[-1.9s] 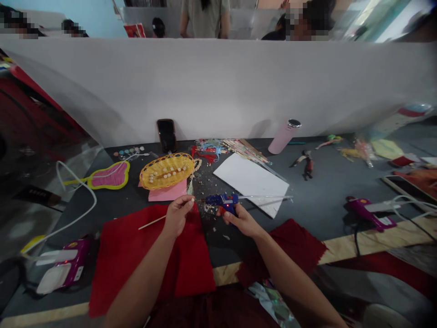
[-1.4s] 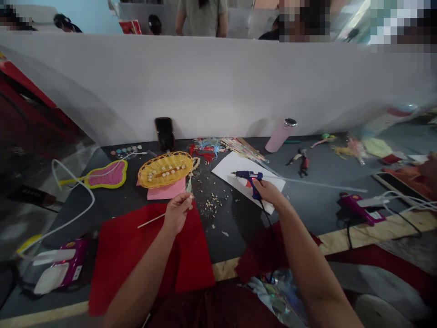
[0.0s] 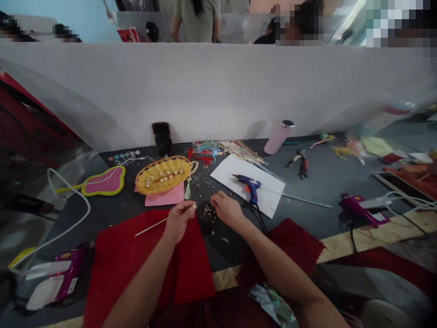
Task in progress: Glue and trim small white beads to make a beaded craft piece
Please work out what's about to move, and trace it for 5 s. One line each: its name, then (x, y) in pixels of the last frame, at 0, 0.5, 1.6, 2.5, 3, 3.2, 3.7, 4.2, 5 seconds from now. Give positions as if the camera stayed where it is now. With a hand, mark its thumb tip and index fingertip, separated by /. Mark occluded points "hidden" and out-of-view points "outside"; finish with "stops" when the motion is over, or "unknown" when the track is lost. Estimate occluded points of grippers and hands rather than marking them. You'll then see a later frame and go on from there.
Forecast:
left hand: (195, 209)/(194, 204) (196, 211)/(195, 205) (197, 211)/(197, 206) (197, 211)/(198, 207) (198, 212)/(200, 209) (198, 212)/(201, 209) (198, 213)/(201, 211) (196, 212)/(200, 206) (199, 213)/(201, 210)
right hand: (214, 202)/(213, 204) (204, 206)/(202, 210) (203, 208)/(201, 211) (205, 208)/(202, 207) (202, 210)/(199, 213) (203, 210)/(200, 216) stops

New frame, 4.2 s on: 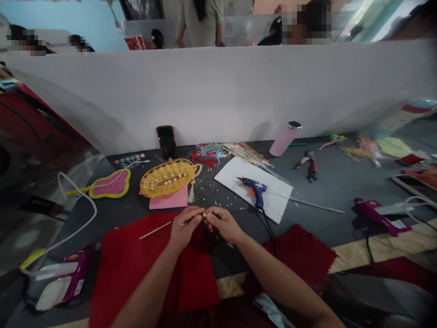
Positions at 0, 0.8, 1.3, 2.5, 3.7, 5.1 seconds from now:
left hand: (200, 217)/(204, 211) (203, 218)/(205, 214) (202, 216)/(203, 212) (203, 217)/(204, 222) stops

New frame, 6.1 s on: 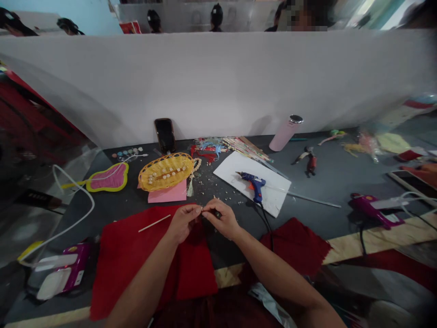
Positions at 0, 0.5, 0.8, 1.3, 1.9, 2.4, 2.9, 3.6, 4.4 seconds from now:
small white bead craft piece: (201, 210) (202, 212) (203, 211) (202, 211) (192, 204) stops
left hand: (201, 210)/(203, 211) (202, 212)/(203, 214) (202, 211)/(203, 213) (203, 212)/(204, 214) (193, 203)/(193, 203) (191, 203)/(193, 203) (190, 202)/(192, 202) (191, 203)/(193, 203) (193, 204)/(194, 204)
right hand: (205, 213)/(203, 209) (205, 213)/(202, 211) (205, 212)/(201, 210) (205, 213)/(201, 211) (226, 194)/(223, 188) (229, 213)/(223, 212) (216, 215)/(207, 211) (224, 201)/(223, 202) (243, 203)/(242, 202)

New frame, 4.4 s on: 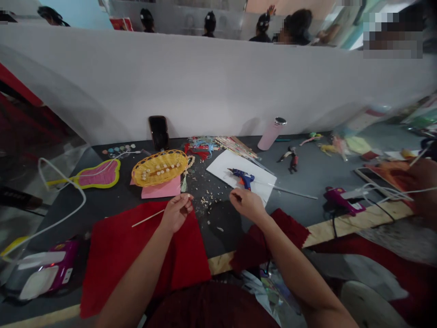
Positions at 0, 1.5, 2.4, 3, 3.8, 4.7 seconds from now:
blue hot glue gun: (245, 178) (243, 169) (235, 179) (223, 187) (222, 189) hidden
small white bead craft piece: (190, 198) (194, 196) (197, 189) stops
left hand: (188, 197)/(189, 197) (192, 194)/(193, 195) (196, 191)/(195, 191) stops
right hand: (234, 196)/(234, 196) (239, 183)/(238, 176) (237, 189)/(228, 189) (226, 196)/(220, 199) (225, 197)/(221, 202) unknown

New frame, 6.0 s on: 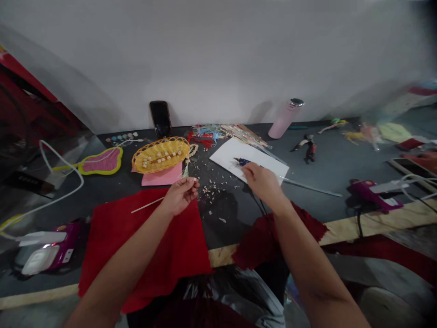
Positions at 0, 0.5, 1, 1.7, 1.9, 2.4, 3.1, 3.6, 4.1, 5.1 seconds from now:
small white bead craft piece: (196, 180) (197, 188) (201, 191) stops
left hand: (194, 182)/(195, 182) (195, 187)/(195, 190) (200, 192)/(199, 193) (200, 191)/(200, 194) (200, 192)/(199, 194) (200, 192)/(199, 196) (202, 195)/(200, 199) (201, 193)/(200, 197) stops
right hand: (240, 172)/(238, 173) (215, 192)/(212, 194) (209, 188)/(206, 190) (205, 192)/(203, 193) (205, 191)/(203, 193) (205, 193)/(203, 193) (203, 198)/(199, 195) (203, 197)/(200, 194) (204, 196)/(200, 195) (210, 187)/(209, 191)

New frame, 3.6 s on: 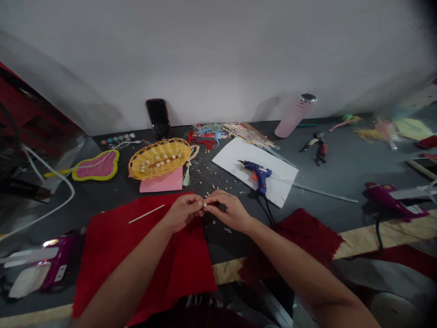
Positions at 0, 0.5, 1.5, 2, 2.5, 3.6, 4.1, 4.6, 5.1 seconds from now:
right hand: (207, 208)/(203, 205) (208, 206)/(203, 205) (215, 197)/(213, 200) (224, 187)/(225, 200) (221, 190)/(222, 205) (208, 209)/(201, 203) (207, 209)/(201, 207) (208, 210)/(202, 203) (208, 209)/(203, 204)

